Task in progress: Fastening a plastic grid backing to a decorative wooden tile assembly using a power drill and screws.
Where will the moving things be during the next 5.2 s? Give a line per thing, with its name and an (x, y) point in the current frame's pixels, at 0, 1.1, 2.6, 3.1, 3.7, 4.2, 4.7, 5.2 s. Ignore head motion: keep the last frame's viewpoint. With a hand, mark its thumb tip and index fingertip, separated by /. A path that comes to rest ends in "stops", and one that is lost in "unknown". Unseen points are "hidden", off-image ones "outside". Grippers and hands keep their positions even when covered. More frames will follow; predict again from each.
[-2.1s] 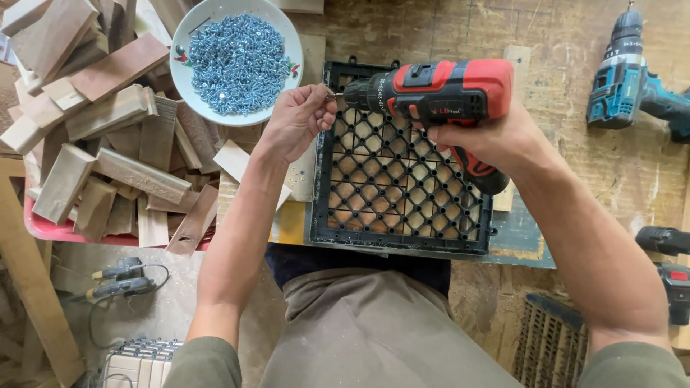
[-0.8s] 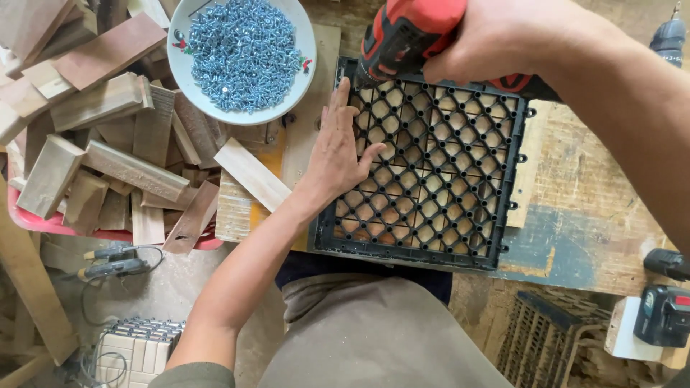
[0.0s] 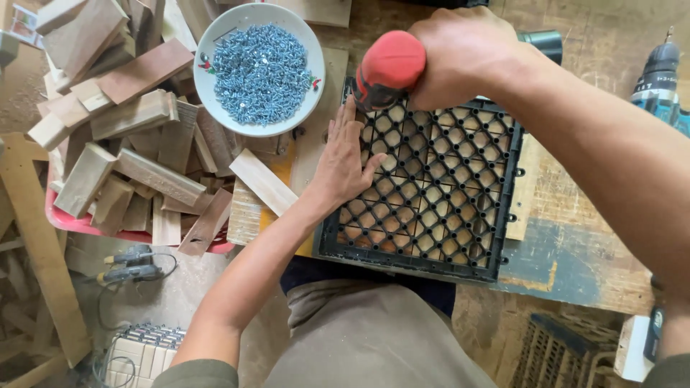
red and black cordless drill: (392, 71) (555, 171) (564, 172) (578, 279) (548, 286) (544, 282) (653, 322) (607, 291)
small silver screw: hidden hidden (310, 105) (419, 216) (415, 217) (415, 221) (503, 259) hidden
left hand: (382, 155)/(366, 135) (246, 81)/(246, 65) (314, 110)/(308, 108) (421, 214)/(425, 216) (413, 219)/(414, 217) (412, 218)/(413, 224) (461, 304)/(518, 216) (471, 297)/(518, 224)
right hand: (425, 101)/(423, 75) (570, 188)/(581, 142) (570, 209)/(591, 154) (542, 297)/(546, 294) (525, 308)/(526, 292) (522, 303)/(520, 285) (650, 358)/(631, 291) (603, 329)/(576, 260)

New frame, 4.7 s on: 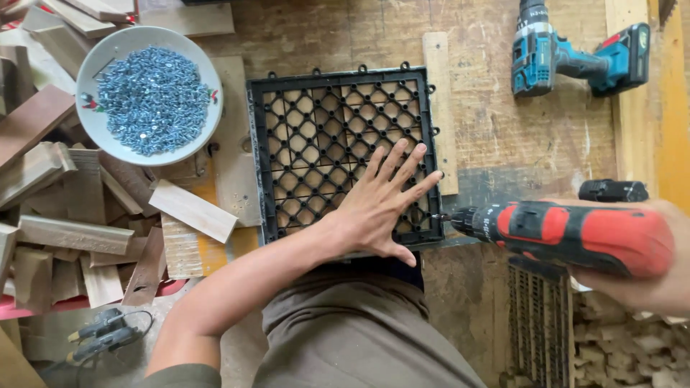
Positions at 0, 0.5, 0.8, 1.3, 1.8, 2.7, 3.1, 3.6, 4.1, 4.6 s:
red and black cordless drill: (566, 235) (523, 219) (507, 221) (498, 231) (519, 158) (370, 145) (357, 146) (362, 151) (381, 177) (378, 219)
left hand: (414, 270)/(440, 172) (422, 261)/(446, 180) (421, 262)/(445, 179) (422, 261)/(444, 177) (232, 99)/(210, 73) (170, 111)/(172, 110) (246, 144)/(253, 144) (281, 164)/(285, 151) (270, 152)/(268, 143) (263, 155)/(263, 148)
right hand: (574, 268)/(545, 213) (530, 254)/(496, 198) (526, 249)/(484, 200) (514, 246)/(491, 210) (531, 171)/(495, 130) (394, 143)/(363, 106) (357, 193)/(330, 148) (411, 200)/(363, 134) (403, 180)/(385, 147) (376, 243)/(368, 215)

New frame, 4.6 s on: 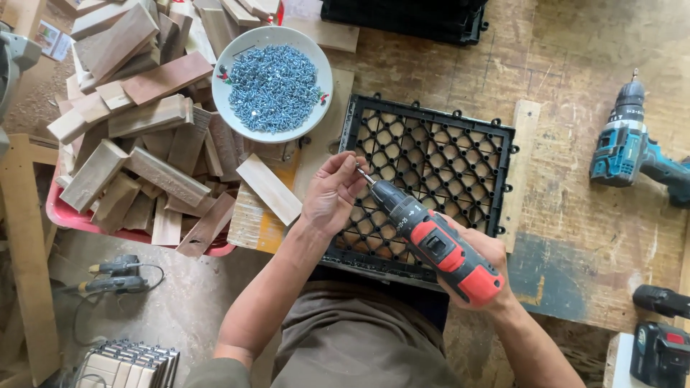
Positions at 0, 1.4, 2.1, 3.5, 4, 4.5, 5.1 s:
red and black cordless drill: (444, 248) (445, 249) (468, 222) (467, 231) (436, 243) (438, 242) (479, 257)
small silver screw: (359, 170) (369, 169) (376, 194) hidden (361, 161) (361, 165) (356, 226)
left hand: (350, 159)/(352, 153) (365, 165)/(363, 129) (362, 231)/(357, 179) (372, 169)/(372, 165) (355, 150)/(361, 144) (355, 154)/(363, 153) (343, 220)/(365, 173)
right hand: (434, 269)/(435, 241) (441, 251)/(443, 221) (482, 248)/(469, 224) (464, 248)/(476, 206) (433, 248)/(440, 213) (429, 257)/(436, 215) (477, 287)/(456, 233)

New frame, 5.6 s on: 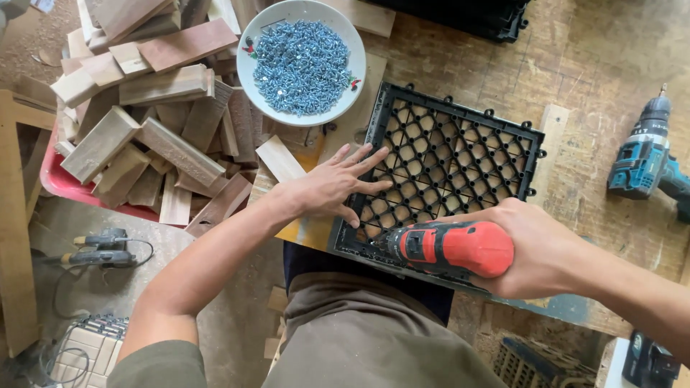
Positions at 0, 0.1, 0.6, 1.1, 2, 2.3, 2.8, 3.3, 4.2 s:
red and black cordless drill: (453, 247) (446, 244) (409, 242) (430, 246) (508, 208) (538, 210) (598, 264) (536, 279) (642, 299)
small silver screw: hidden hidden hidden hidden hidden hidden hidden (452, 192) (520, 209)
left hand: (357, 227)/(393, 184) (356, 226)/(393, 183) (354, 228)/(391, 185) (357, 228)/(393, 185) (297, 70)/(299, 69) (304, 66)/(303, 66) (449, 165)/(452, 158) (448, 195)/(450, 190) (500, 235)/(484, 195)
right hand: (482, 271)/(439, 236) (480, 266)/(433, 239) (448, 252)/(415, 238) (476, 255)/(418, 228) (521, 233)/(529, 185) (532, 231)/(555, 188) (558, 278)/(557, 253) (518, 291)/(512, 283) (607, 324)/(612, 302)

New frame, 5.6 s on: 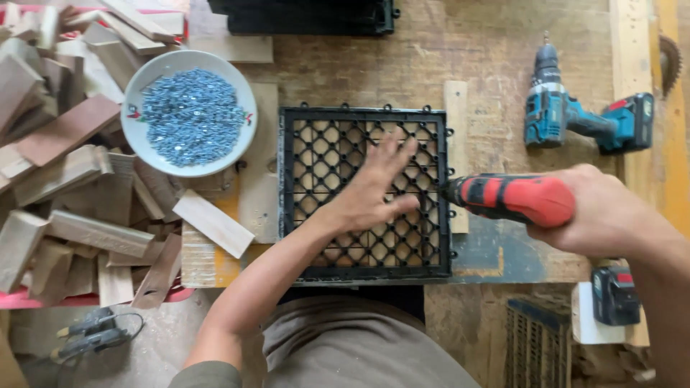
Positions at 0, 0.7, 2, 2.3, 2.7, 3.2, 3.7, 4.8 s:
red and black cordless drill: (512, 198) (379, 196) (388, 242) (399, 242) (530, 197) (525, 146) (495, 131) (378, 245)
small silver screw: hidden hidden (313, 166) (325, 170) (422, 151) hidden hidden hidden
left hand: (419, 199)/(415, 138) (203, 123)/(200, 123) (306, 157)/(308, 151) (318, 162)/(320, 158) (362, 167)/(368, 162) (374, 177)/(395, 168) (372, 177)/(394, 167) (298, 172)/(307, 183)
right hand: (540, 228)/(537, 221) (390, 203)/(386, 165) (383, 245)/(380, 208) (390, 254)/(393, 211) (527, 231)/(535, 205) (542, 180)/(549, 170) (512, 161)/(516, 151) (390, 249)/(381, 215)

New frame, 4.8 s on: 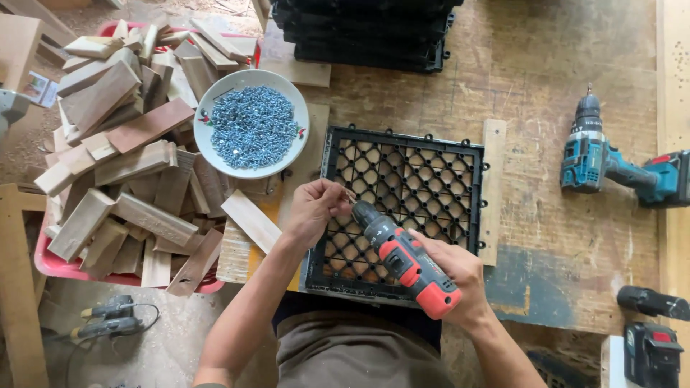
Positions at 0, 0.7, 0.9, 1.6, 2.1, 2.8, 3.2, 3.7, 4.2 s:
red and black cordless drill: (408, 262) (413, 267) (429, 270) (564, 209) (539, 198) (514, 201) (391, 219) (399, 243) (413, 256)
small silver screw: (345, 191) (350, 194) (365, 195) (477, 210) hidden hidden hidden hidden hidden
left hand: (339, 184)/(345, 195) (348, 187)/(352, 197) (366, 189)/(372, 202) (411, 219)/(410, 167) (410, 219)/(408, 168) (272, 131)/(265, 115) (253, 129)/(253, 129) (279, 128)/(273, 123) (351, 167)/(352, 162)
right hand: (418, 268)/(414, 233) (427, 267)/(419, 234) (438, 275)/(434, 238) (587, 247)/(586, 233) (562, 228)/(556, 217) (532, 224)/(516, 169) (385, 245)/(402, 195) (415, 239)/(406, 211) (423, 252)/(422, 225)

